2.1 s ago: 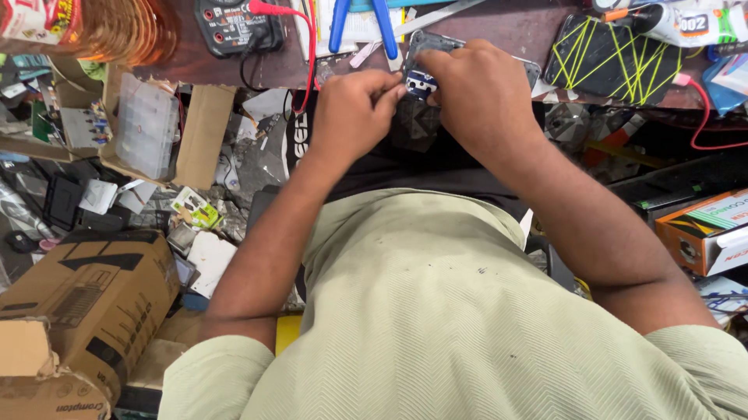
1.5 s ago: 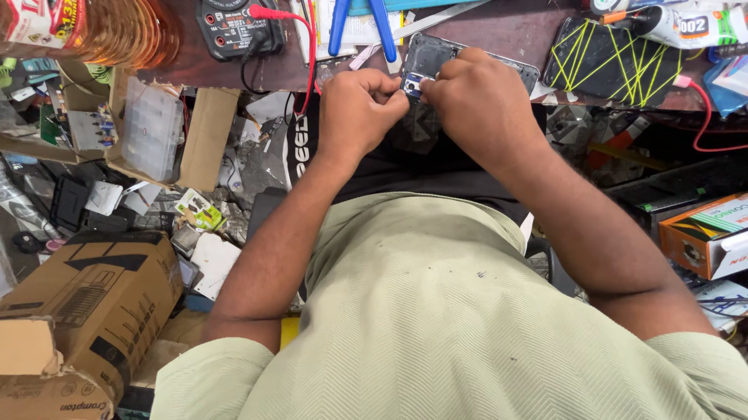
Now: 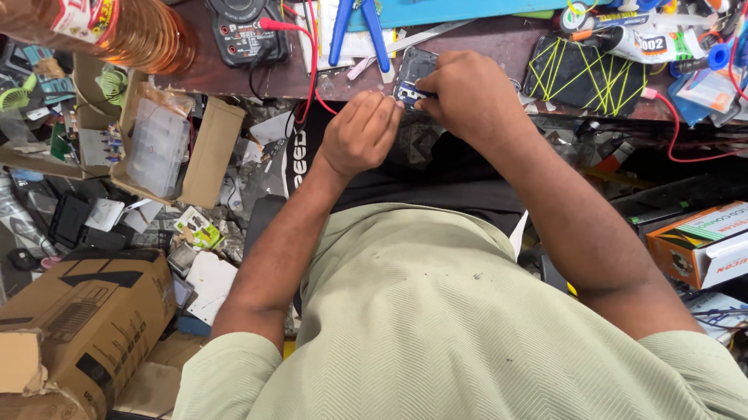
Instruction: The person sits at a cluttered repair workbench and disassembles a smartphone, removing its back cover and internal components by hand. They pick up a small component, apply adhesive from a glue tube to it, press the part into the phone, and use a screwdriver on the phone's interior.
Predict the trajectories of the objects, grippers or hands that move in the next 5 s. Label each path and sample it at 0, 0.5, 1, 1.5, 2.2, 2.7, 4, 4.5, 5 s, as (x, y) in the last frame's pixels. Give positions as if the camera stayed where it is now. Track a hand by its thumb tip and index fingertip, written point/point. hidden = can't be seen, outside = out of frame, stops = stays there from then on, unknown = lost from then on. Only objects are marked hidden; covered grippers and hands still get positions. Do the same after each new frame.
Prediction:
left hand: (395, 112)/(395, 100) (395, 110)/(391, 103) (397, 112)/(390, 102) (389, 115)/(382, 112) (399, 210)/(392, 202) (396, 204)/(395, 197) (406, 190)/(403, 181) (437, 205)/(418, 200) (447, 218)/(439, 203)
right hand: (422, 108)/(420, 88) (424, 114)/(427, 101) (414, 105)/(408, 79) (470, 136)/(475, 121) (453, 184)/(451, 175) outside outside unknown

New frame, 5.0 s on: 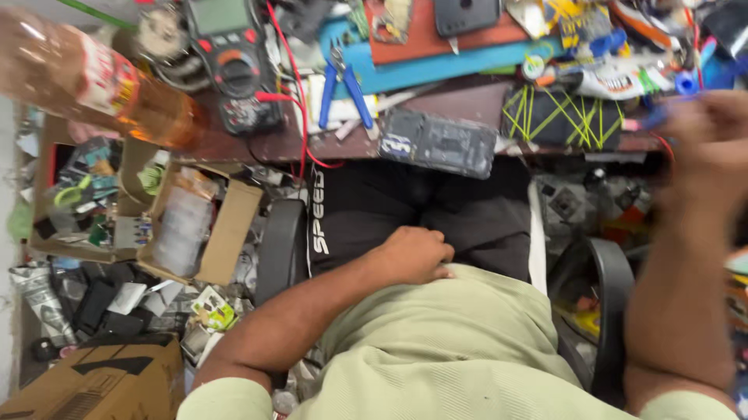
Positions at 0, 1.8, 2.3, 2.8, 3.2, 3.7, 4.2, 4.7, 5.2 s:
blue precision screwdriver: (657, 115) hidden (513, 33) (573, 12) (543, 35) (527, 32) (512, 44) (613, 111) (577, 151)
left hand: (457, 275)/(447, 260) (464, 273)/(453, 262) (463, 275)/(454, 262) (462, 278)/(456, 264) (466, 263)/(456, 258) (462, 38)/(462, 38) (478, 9)/(475, 17) outside/(474, 12) (456, 67)/(456, 60)

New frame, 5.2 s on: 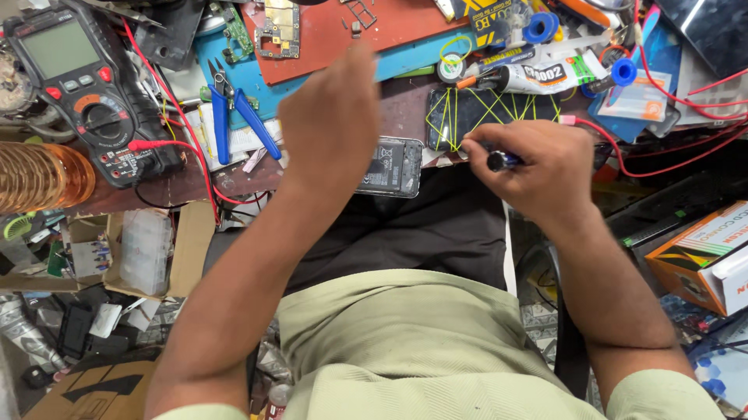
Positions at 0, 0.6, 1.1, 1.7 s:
opened smartphone with exposed battery: (376, 166) (374, 164) (372, 163) (345, 167)
blue precision screwdriver: (505, 160) (416, 174) (424, 179) (462, 134)
left hand: (363, 74)/(360, 66) (368, 165)/(361, 159) (369, 170)/(353, 166) (308, 155)/(294, 158)
right hand: (467, 142)/(478, 140) (406, 172)/(396, 156) (396, 172)/(402, 163) (454, 139)/(457, 88)

